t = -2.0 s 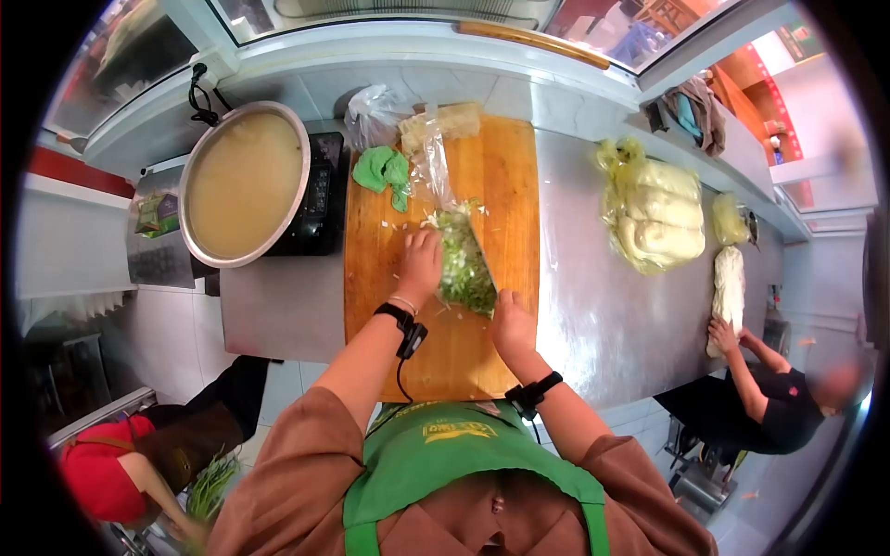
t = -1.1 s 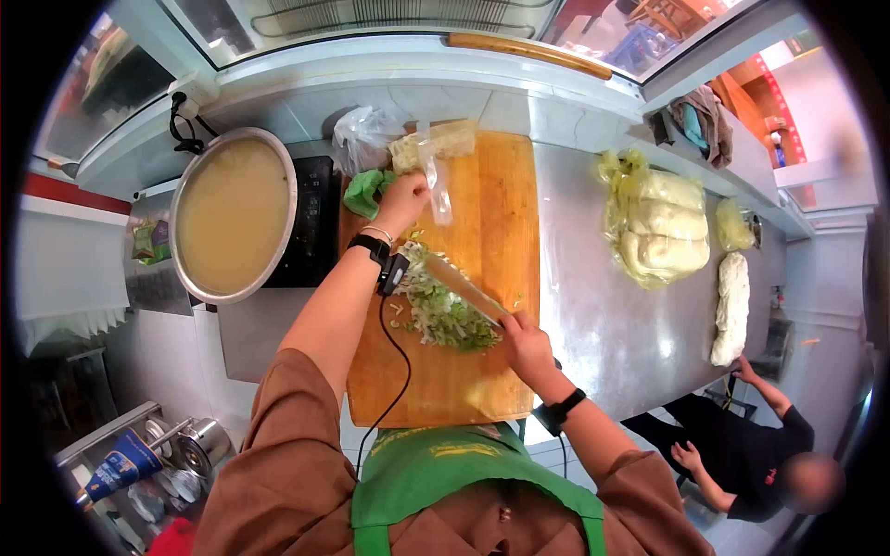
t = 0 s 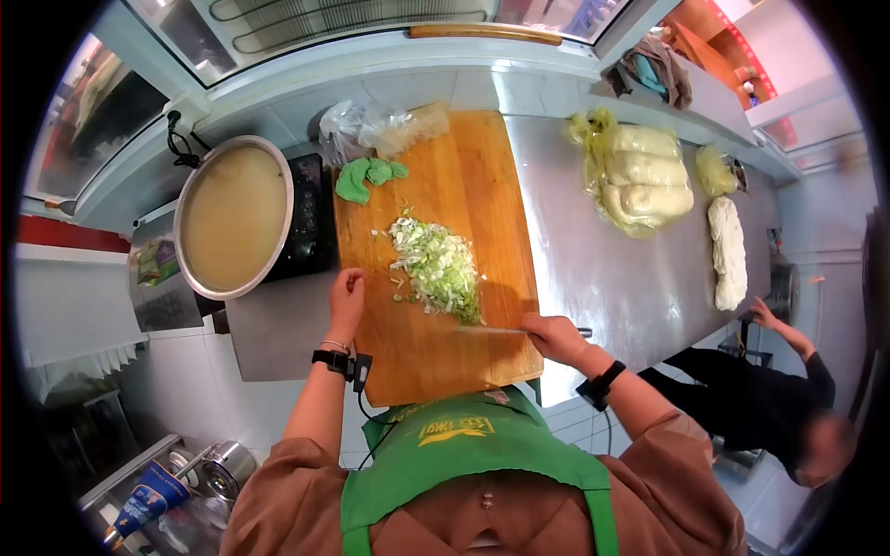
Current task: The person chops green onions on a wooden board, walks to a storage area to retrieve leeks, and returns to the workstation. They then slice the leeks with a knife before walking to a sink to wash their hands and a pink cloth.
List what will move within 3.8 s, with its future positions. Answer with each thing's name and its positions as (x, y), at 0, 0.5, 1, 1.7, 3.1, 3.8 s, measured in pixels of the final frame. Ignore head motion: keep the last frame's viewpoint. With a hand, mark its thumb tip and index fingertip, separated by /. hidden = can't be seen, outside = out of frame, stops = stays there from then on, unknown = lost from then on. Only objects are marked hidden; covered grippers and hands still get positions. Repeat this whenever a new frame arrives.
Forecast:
steel cleaver with dark handle: (498, 331) (450, 274) (420, 311) (455, 268) (534, 295) (474, 358)
pile of chopped green onions: (437, 265) (430, 251) (430, 231) stops
left hand: (361, 276)/(361, 270) (405, 232)/(406, 215) (358, 231)/(363, 221) (488, 310)/(493, 276) (435, 333)/(436, 319) (348, 295)/(348, 289)
right hand: (536, 324)/(525, 317) (492, 249)/(478, 251) (460, 310)/(453, 301) (509, 267)/(508, 262) (537, 344)/(544, 324) (516, 367)/(512, 358)

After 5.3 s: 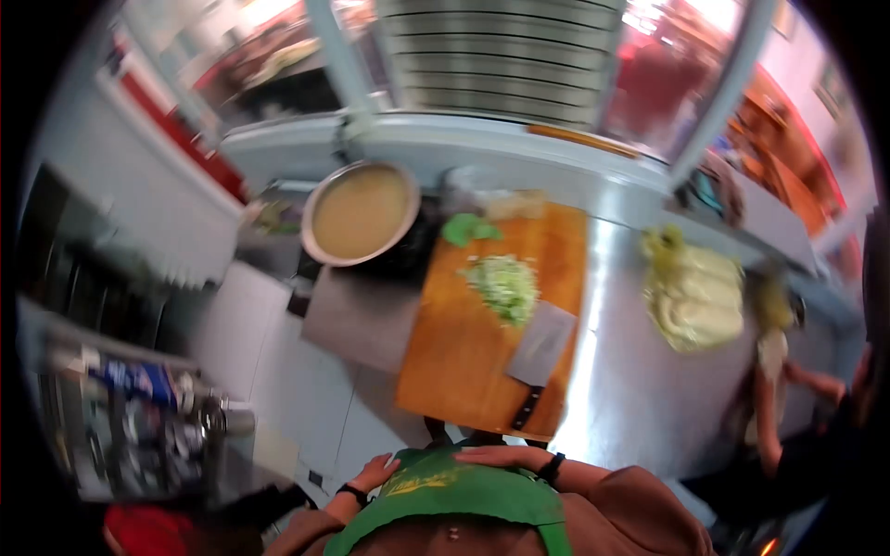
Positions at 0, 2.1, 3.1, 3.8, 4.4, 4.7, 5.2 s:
left hand: (398, 460)/(392, 451) (81, 438)/(83, 435) (72, 416)/(71, 405) (181, 514)/(185, 513) (170, 531)/(172, 530) (162, 544)/(163, 544) outside/(159, 555)
right hand: (459, 461)/(453, 451) (76, 415)/(76, 422) (68, 405)/(68, 408) (149, 447)/(152, 447) (154, 508)/(155, 508) (156, 532)/(158, 532) (160, 553)/(161, 554)

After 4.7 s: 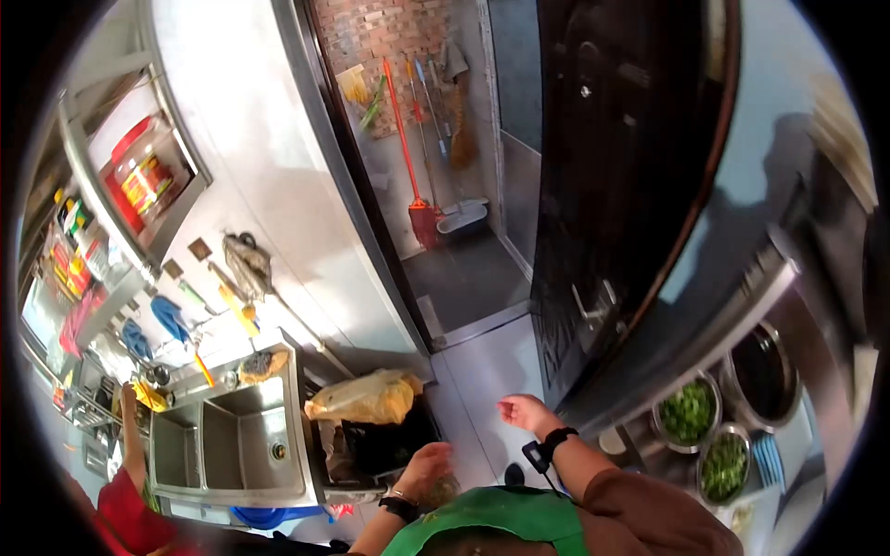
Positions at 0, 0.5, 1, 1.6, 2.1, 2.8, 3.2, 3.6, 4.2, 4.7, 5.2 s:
leek with thick green top: hidden hidden hidden hidden hidden (368, 103) (370, 116) (366, 108) (393, 73) (386, 105) (419, 204)
slender leek with short green top: hidden hidden hidden hidden hidden (370, 104) (371, 116) (367, 109) (396, 78) (391, 106) (422, 201)
left hand: (446, 451)/(450, 443) (457, 296)/(463, 296) (435, 231)/(439, 233) (398, 213)/(401, 214) (363, 201)/(364, 202) (363, 106)/(354, 100) (359, 105)/(351, 102) (361, 108)/(356, 107) (358, 111)/(348, 109) (395, 118)/(380, 120) (413, 192)/(414, 195)
right hand: (504, 395)/(503, 398) (478, 275)/(475, 277) (463, 189)/(462, 191) (406, 125)/(406, 127) (369, 107)/(374, 105) (360, 100)/(358, 98) (371, 112)/(367, 108) (366, 110)/(361, 106) (408, 63)/(406, 62) (388, 103)/(382, 102) (426, 182)/(410, 187)

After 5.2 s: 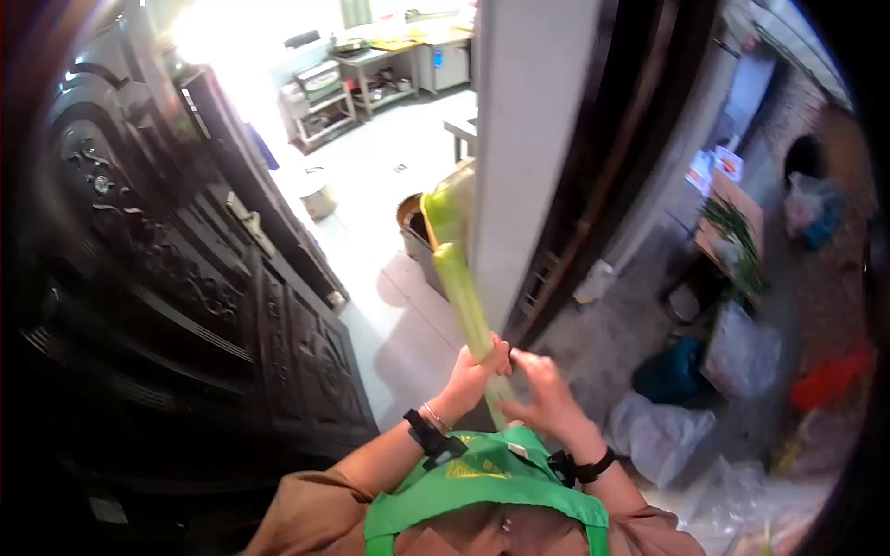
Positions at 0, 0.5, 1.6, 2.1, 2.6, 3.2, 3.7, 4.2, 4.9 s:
leek with thick green top: (466, 309) (362, 253) (355, 131) (366, 110) (390, 82) (424, 52) (416, 38) (394, 39) (401, 45)
slender leek with short green top: (470, 327) (359, 258) (353, 132) (363, 111) (388, 83) (422, 53) (416, 38) (397, 40) (401, 45)
left hand: (508, 352)/(506, 352) (355, 232)/(362, 235) (343, 127)/(345, 131) (331, 111)/(332, 112) (357, 88)/(361, 93) (409, 48)/(409, 50) (397, 35)/(395, 35) (381, 47)/(379, 47) (392, 51)/(391, 53)
right hand: (502, 403)/(516, 350) (381, 288)/(386, 281) (369, 137)/(378, 136) (382, 106)/(381, 105) (401, 78)/(399, 77) (432, 58)/(434, 58) (436, 39)/(438, 37) (456, 58)/(456, 59) (451, 55)/(451, 56)

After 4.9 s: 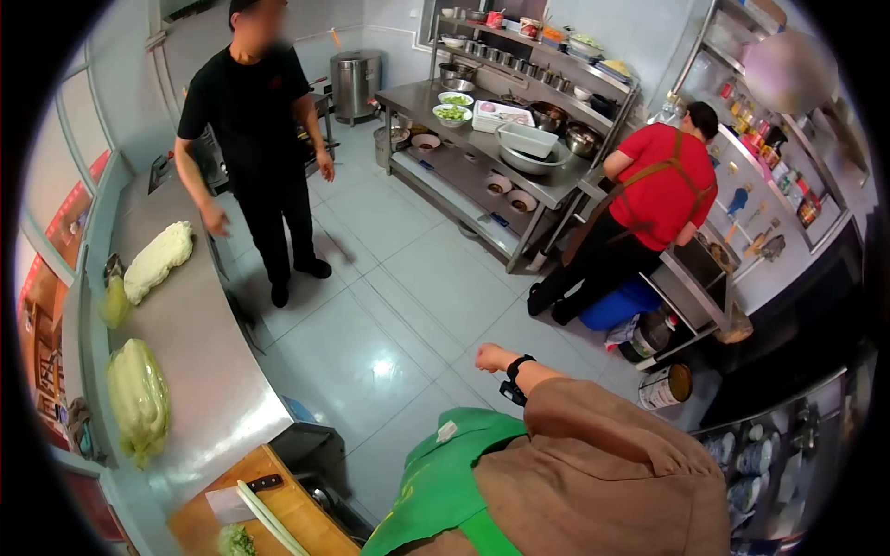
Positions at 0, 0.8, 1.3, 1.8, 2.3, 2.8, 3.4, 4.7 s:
steel cleaver with dark handle: (234, 502) (234, 502) (234, 502) (234, 502) (231, 505) (212, 504) (228, 547) (211, 535)
pile of chopped green onions: (235, 541) (235, 541) (235, 541) (235, 541) (235, 541) (235, 541) outside outside
leek with thick green top: (270, 520) (281, 535) (281, 535) (281, 535) (281, 535) (294, 540) (298, 543) (259, 551)
slender leek with short green top: (277, 520) (284, 530) (284, 530) (284, 530) (284, 530) (296, 535) (298, 538) (271, 547)
left hand: (320, 546)/(319, 548) outside outside (252, 523)/(248, 525) (241, 531)/(237, 532) (301, 541)/(290, 540) (305, 538)/(292, 535) outside
right hand: (478, 361)/(481, 363) (442, 352)/(441, 352) (387, 374)/(387, 374) (291, 461)/(291, 458) (254, 488)/(248, 479) (211, 477)/(208, 471) (200, 517)/(195, 516) (210, 512)/(209, 507)

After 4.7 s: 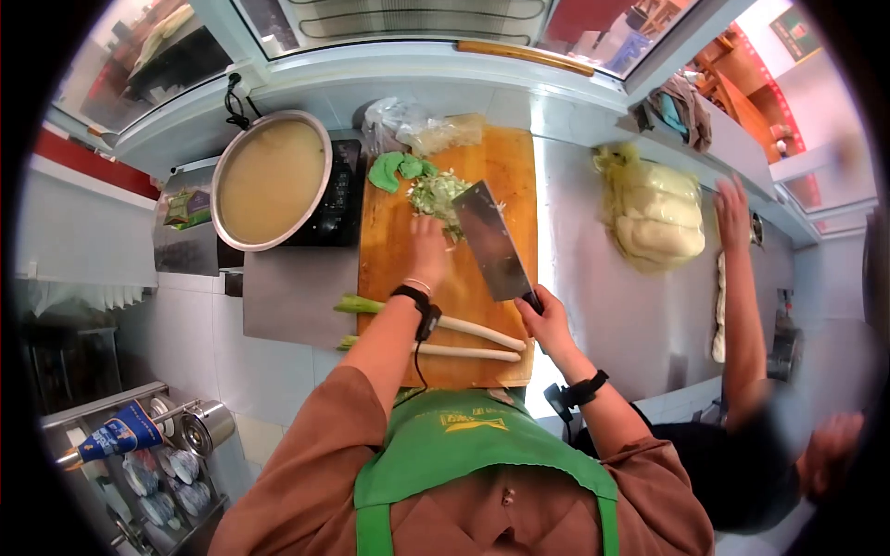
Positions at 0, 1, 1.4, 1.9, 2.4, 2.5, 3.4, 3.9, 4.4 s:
steel cleaver with dark handle: (491, 245) (485, 250) (491, 337) (492, 328) (405, 320) (399, 318) (474, 355) (484, 355) (416, 315)
leek with thick green top: (438, 320) (432, 311) (434, 289) stops
slender leek with short green top: (434, 349) (432, 321) (433, 324) (439, 344) (409, 339) (406, 338) (427, 344) (436, 346) (427, 349)
left hand: (442, 234)/(442, 226) (417, 317)/(426, 297) (399, 315)/(406, 302) (412, 329)/(420, 320) (374, 315)/(374, 308) (373, 318)/(374, 309) (373, 314)/(374, 312) (373, 313)/(376, 303) (372, 327)/(376, 314)
right hand: (517, 301)/(523, 303) (514, 294)/(516, 287) (529, 366)/(528, 355) (522, 365)/(524, 362) (440, 345)/(447, 342) (435, 341)/(441, 336) (518, 381)/(511, 369) (525, 381)/(526, 376) (448, 336)/(453, 327)

